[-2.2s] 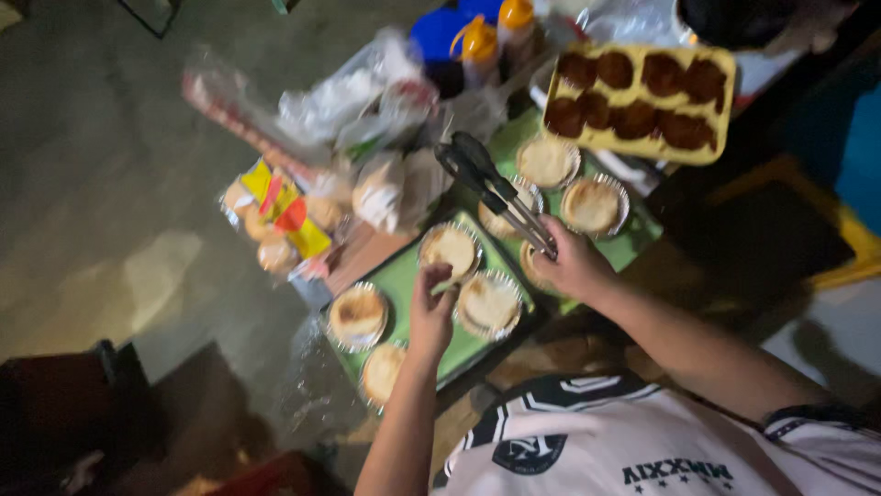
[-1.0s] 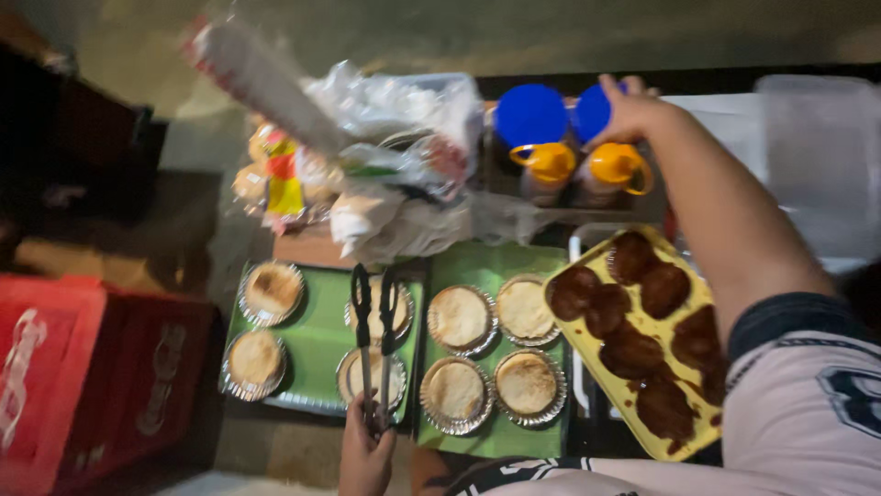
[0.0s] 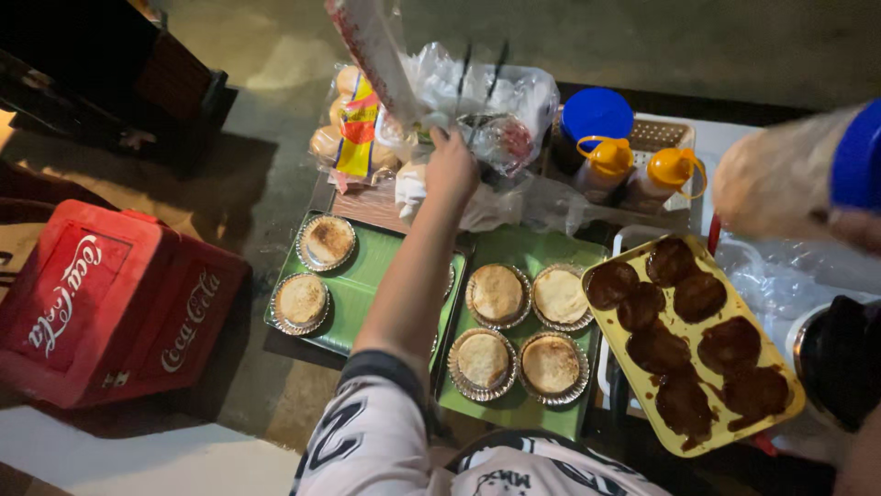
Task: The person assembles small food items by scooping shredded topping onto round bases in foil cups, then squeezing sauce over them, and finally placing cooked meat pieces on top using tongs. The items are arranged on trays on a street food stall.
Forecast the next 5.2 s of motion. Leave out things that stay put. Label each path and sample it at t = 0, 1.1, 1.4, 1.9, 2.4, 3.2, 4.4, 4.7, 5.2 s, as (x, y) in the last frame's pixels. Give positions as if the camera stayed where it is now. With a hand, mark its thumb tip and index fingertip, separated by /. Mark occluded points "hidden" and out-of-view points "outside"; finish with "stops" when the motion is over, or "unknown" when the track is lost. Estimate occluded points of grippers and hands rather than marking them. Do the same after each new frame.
metal tongs with black tips: (475, 110) hidden hidden (437, 125) (437, 125) (437, 125) (484, 105) (441, 124) (258, 339)
clear plastic jar of shredded topping: (791, 179) (292, 279) (268, 313) (232, 293) (227, 271) (271, 304) (285, 296) (276, 277) (281, 310)
blue jar lid: (860, 158) (287, 253) (249, 317) (191, 279) (198, 244) (315, 169) (357, 191) stops
left hand: (468, 155)/(453, 121) (240, 313)/(292, 242) (218, 298)/(299, 263) (176, 286)/(261, 242) (164, 285)/(232, 232) (206, 281)/(270, 244) (209, 301)/(275, 246) (184, 294)/(264, 245) (176, 317)/(247, 248)
right hand: (778, 238)/(865, 109) (285, 298)/(279, 201) (307, 349)/(206, 322) (244, 334)/(158, 248) (205, 310)/(221, 184) (318, 218)/(318, 134) (516, 159)/(541, 128) (507, 214)/(521, 181) (401, 377)/(398, 315)

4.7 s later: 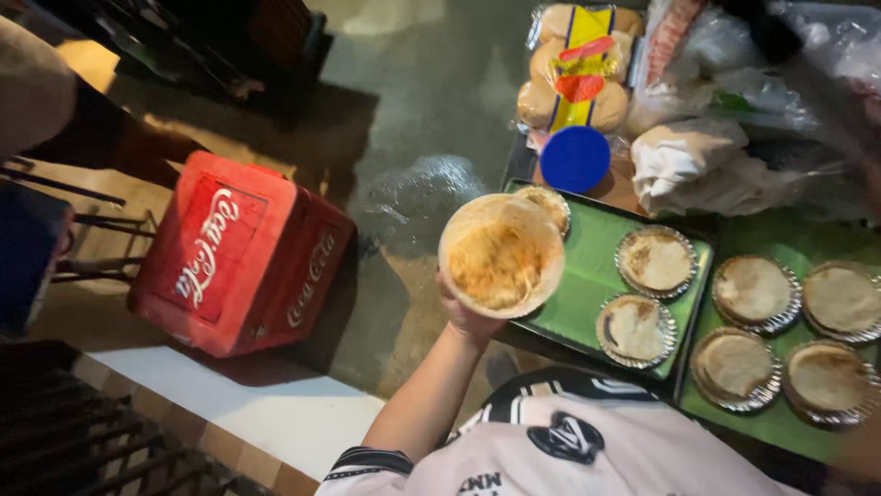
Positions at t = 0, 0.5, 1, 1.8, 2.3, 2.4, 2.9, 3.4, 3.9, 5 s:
metal tongs with black tips: (815, 85) (647, 353) (734, 357) (776, 312) (774, 310) (761, 303) (778, 307) (770, 375) (807, 387) (788, 378)
clear plastic jar of shredded topping: (501, 256) (526, 301) (563, 290) (538, 282) (544, 288) (545, 290) (552, 297) (594, 315) (594, 297) (595, 299)
left hand: (437, 274)/(497, 221) (453, 303)/(495, 225) (489, 292)/(535, 230) (485, 291)/(522, 254) unknown
right hand: (811, 201)/(835, 160) (729, 393)/(720, 321) (820, 398)/(804, 340) (804, 341)/(801, 311) (797, 343)/(797, 313) (784, 335)/(783, 308) (806, 344)/(808, 315) (762, 400)/(755, 340) (822, 417)/(806, 357) (850, 426)/(838, 373)

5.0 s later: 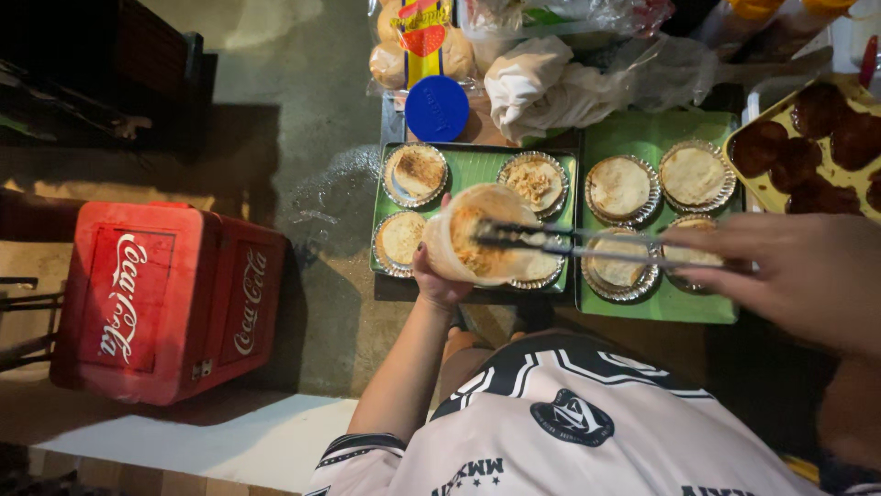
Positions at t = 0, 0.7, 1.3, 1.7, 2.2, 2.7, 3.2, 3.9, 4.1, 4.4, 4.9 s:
metal tongs with black tips: (606, 245) (604, 280) (598, 283) (586, 290) (580, 289) (592, 298) (578, 278) (593, 313) (654, 303) (754, 259) (690, 222)
clear plastic jar of shredded topping: (482, 236) (433, 250) (431, 249) (426, 252) (408, 245) (406, 251) (419, 253) (498, 261) (524, 245) (546, 217) (503, 230)
left hand: (418, 249)/(448, 198) (378, 269)/(412, 230) (371, 261)/(416, 223) (366, 264)/(407, 227) (348, 258)/(389, 222) (349, 265)/(391, 227) (357, 270)/(403, 225) (438, 255)/(478, 198) (467, 243)/(502, 193) (487, 222)/(526, 190) (448, 243)/(482, 205)
right hand: (696, 279)/(683, 237) (650, 320)/(648, 285) (635, 331)/(638, 304) (626, 334)/(630, 306) (616, 331)/(619, 303) (629, 337)/(634, 310) (617, 321)/(624, 293) (651, 369)/(650, 320) (724, 365)/(722, 320) (826, 318)/(827, 271) (741, 264)/(746, 233)

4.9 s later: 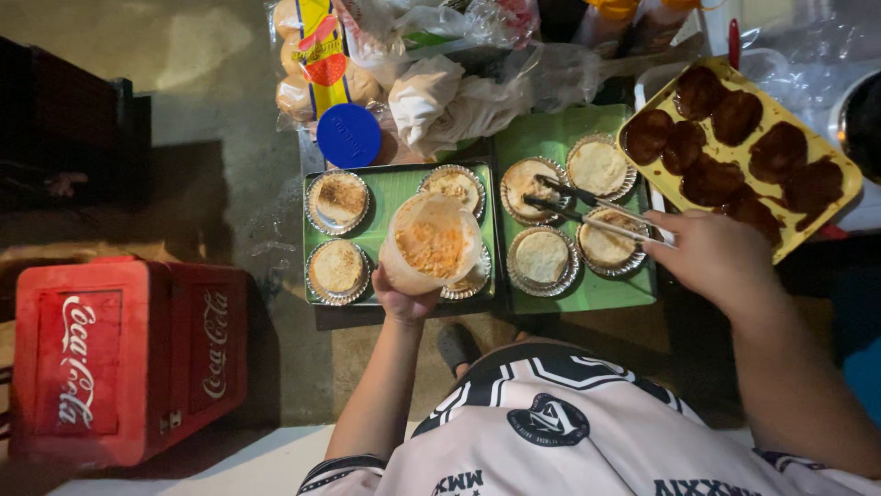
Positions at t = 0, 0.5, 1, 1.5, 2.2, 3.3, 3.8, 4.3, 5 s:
metal tongs with black tips: (600, 214) (597, 190) (608, 215) (597, 270) (623, 258) (609, 283) (611, 275) (597, 302) (604, 288)
clear plastic jar of shredded topping: (431, 244) (428, 250) (431, 250) (462, 251) (492, 236) (437, 256) (441, 259) (450, 261) (451, 260)
left hand: (376, 266)/(409, 222) (371, 274)/(404, 232) (375, 272)/(410, 232) (403, 260)/(425, 200) (435, 252)/(452, 195) (379, 275)/(405, 224) (385, 275)/(413, 224) (393, 277)/(422, 226) (393, 276)/(424, 225)
right hand: (648, 248)/(651, 217) (637, 224)/(638, 201) (652, 246)/(651, 222) (676, 303)/(661, 250) (691, 292)/(677, 247) (656, 326)/(660, 294) (652, 320)/(653, 292) (645, 341)/(644, 311) (645, 331)/(645, 302)

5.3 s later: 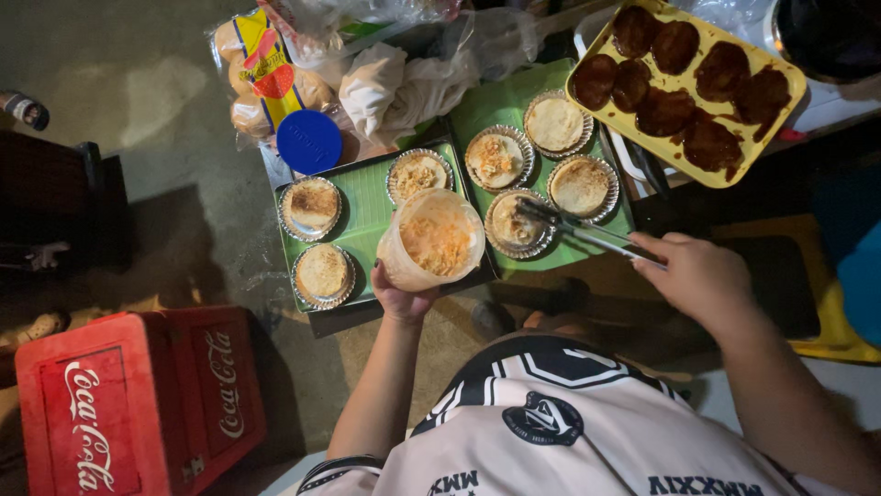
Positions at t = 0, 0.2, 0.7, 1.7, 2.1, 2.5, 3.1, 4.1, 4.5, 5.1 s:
metal tongs with black tips: (589, 231) (587, 241) (621, 216) (558, 182) (620, 123) (616, 106) (624, 116) (698, 136) (635, 172) (560, 195)
clear plastic jar of shredded topping: (432, 240) (431, 240) (438, 233) (509, 196) (563, 174) (576, 192) (566, 215) (596, 210) (545, 208) (486, 200)
left hand: (378, 264)/(401, 215) (376, 263)/(408, 218) (387, 247)/(420, 208) (500, 198)/(537, 181) (597, 173)/(620, 150) (616, 173)/(627, 139) (595, 229)/(595, 187) (567, 228)/(578, 178) (477, 230)/(494, 172) (412, 215)/(434, 149)
right hand: (636, 265)/(632, 237) (637, 269)/(634, 244) (670, 266)/(671, 228) (776, 116)/(771, 54) outside outside outside outside (759, 142)/(678, 109) (644, 216)/(608, 177)

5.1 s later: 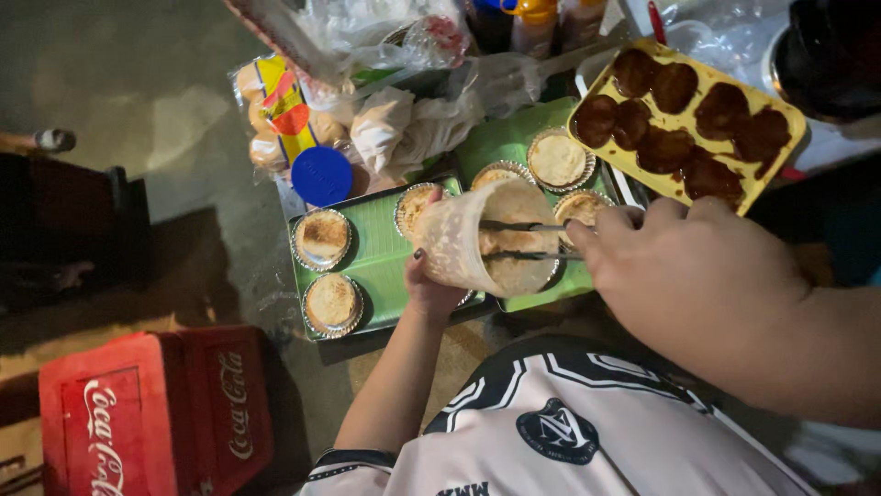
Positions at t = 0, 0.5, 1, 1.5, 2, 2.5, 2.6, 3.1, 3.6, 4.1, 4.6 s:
metal tongs with black tips: (557, 241) (602, 218) (685, 181) (646, 238) (648, 242) (656, 250) (650, 252) (661, 244) (697, 252) (560, 230) (617, 199)
clear plastic jar of shredded topping: (489, 238) (502, 218) (519, 202) (474, 220) (463, 231) (461, 233) (462, 233) (466, 232) (490, 245) (497, 228) (496, 204)
left hand: (416, 255)/(439, 188) (434, 236)/(459, 176) (457, 219)/(482, 177) (414, 240)/(450, 206) (405, 253)/(441, 214) (403, 255)/(440, 215) (404, 255)/(441, 214) (408, 252)/(444, 214) (427, 248)/(456, 191) (438, 236)/(464, 180) (435, 215)/(473, 172)
right hand: (638, 265)/(604, 225) (712, 256)/(677, 211) (785, 211)/(756, 173) (689, 265)/(680, 237) (695, 265)/(683, 242) (699, 280)/(691, 254) (693, 279)/(684, 255) (705, 274)/(697, 250) (739, 288)/(716, 237) (602, 253)/(591, 221) (685, 231)/(680, 198)

